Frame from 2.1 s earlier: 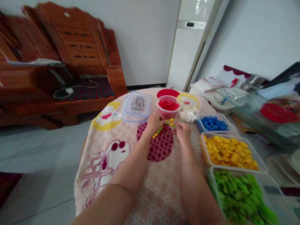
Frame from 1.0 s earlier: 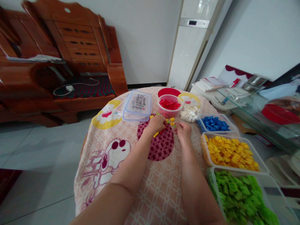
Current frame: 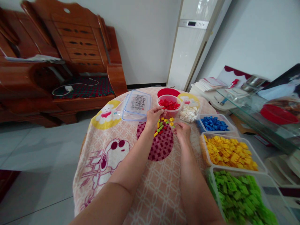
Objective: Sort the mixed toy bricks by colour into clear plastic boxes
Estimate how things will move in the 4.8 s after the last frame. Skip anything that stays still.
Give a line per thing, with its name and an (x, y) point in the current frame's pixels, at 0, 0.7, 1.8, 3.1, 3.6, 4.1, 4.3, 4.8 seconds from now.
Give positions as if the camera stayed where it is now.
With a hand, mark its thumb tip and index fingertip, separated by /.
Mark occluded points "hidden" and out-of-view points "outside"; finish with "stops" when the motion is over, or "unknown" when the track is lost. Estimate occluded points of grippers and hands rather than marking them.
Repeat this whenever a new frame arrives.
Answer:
small red brick: hidden (168, 123) (165, 112) hidden hidden hidden hidden hidden
small red brick: hidden hidden hidden hidden (161, 115) (166, 108) hidden hidden
left hand: (165, 109)/(164, 108) (166, 124)/(168, 124) (167, 109)/(164, 112) (154, 132)/(154, 133) (161, 117)/(161, 117) (168, 108)/(166, 105) (165, 111)/(166, 108) (161, 129)/(164, 130)

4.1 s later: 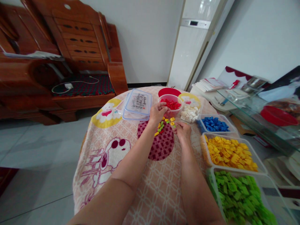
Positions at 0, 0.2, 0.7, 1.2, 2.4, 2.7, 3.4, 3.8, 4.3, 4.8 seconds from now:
pile of yellow and green bricks: (165, 124) (165, 124) (165, 124) (165, 124) (165, 124) (165, 124) (165, 124) (164, 123) (163, 124) (159, 124)
small red brick: hidden hidden hidden (166, 125) (167, 105) hidden hidden hidden hidden hidden
left hand: (169, 107)/(167, 105) (166, 110)/(167, 108) (162, 129)/(164, 129) (161, 129)/(163, 128) (167, 105)/(166, 99) (167, 106)/(166, 99) (157, 113)/(158, 115) (159, 117)/(161, 117) (157, 118)/(161, 118) (150, 115)/(155, 115)
right hand: (176, 124)/(173, 123) (176, 124)/(173, 124) (176, 124)/(173, 124) (177, 124)/(173, 124) (170, 126)/(168, 127) (160, 132)/(160, 134) (163, 130)/(162, 132) (167, 128)/(165, 128) (174, 125)/(171, 122) (177, 122)/(175, 119)

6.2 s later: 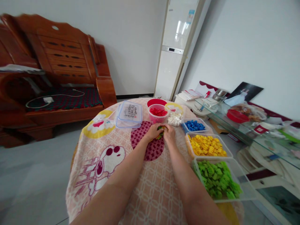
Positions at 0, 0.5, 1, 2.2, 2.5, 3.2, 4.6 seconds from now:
pile of yellow and green bricks: (160, 132) (192, 156) (227, 208) stops
small yellow brick: hidden hidden (177, 148) (177, 148) (177, 148) (188, 135) hidden
left hand: (163, 130)/(166, 127) (171, 141)/(175, 135) (169, 137)/(171, 136) (163, 135)/(163, 131) unknown
right hand: (166, 129)/(162, 126) (179, 144)/(177, 137) (177, 159)/(171, 158) (177, 159)/(172, 154) (177, 159)/(171, 155) (177, 159)/(172, 156) (177, 162)/(172, 157)

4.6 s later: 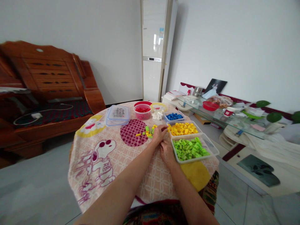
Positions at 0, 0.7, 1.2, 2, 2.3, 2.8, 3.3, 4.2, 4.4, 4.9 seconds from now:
small yellow brick: hidden hidden hidden hidden hidden (154, 127) (161, 126) hidden hidden hidden
left hand: (168, 129)/(169, 127) (152, 128)/(155, 124) (157, 129)/(159, 129) (165, 128)/(170, 123) (160, 127)/(164, 122) (154, 129)/(154, 129) (161, 128)/(163, 126) (157, 127)/(157, 129) (157, 127)/(157, 130) (162, 130)/(165, 126)

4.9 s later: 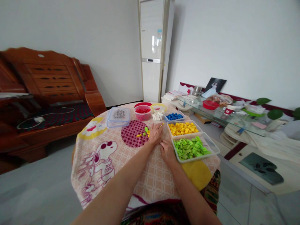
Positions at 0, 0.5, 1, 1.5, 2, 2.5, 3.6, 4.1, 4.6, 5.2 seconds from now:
left hand: (162, 130)/(165, 126) (159, 128)/(162, 124) (162, 132)/(164, 129) (161, 131)/(165, 127) (162, 133)/(164, 129) (163, 134)/(171, 127) (160, 132)/(158, 127) (160, 130)/(161, 130) (158, 128)/(162, 125) (154, 129)/(156, 130)

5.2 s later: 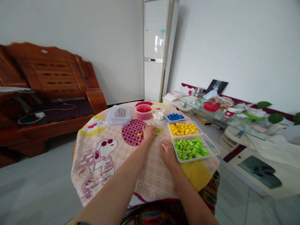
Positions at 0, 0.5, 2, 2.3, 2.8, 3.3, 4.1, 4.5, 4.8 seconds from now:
small yellow brick: hidden hidden hidden hidden hidden hidden (154, 129) (166, 126) (168, 124)
left hand: (155, 129)/(157, 130) (155, 129)/(157, 128) (160, 131)/(160, 130) (160, 130)/(158, 130) (168, 125)/(168, 126) (153, 126)/(156, 124) (154, 130)/(155, 130) (164, 128)/(166, 126) (166, 127)/(169, 123)

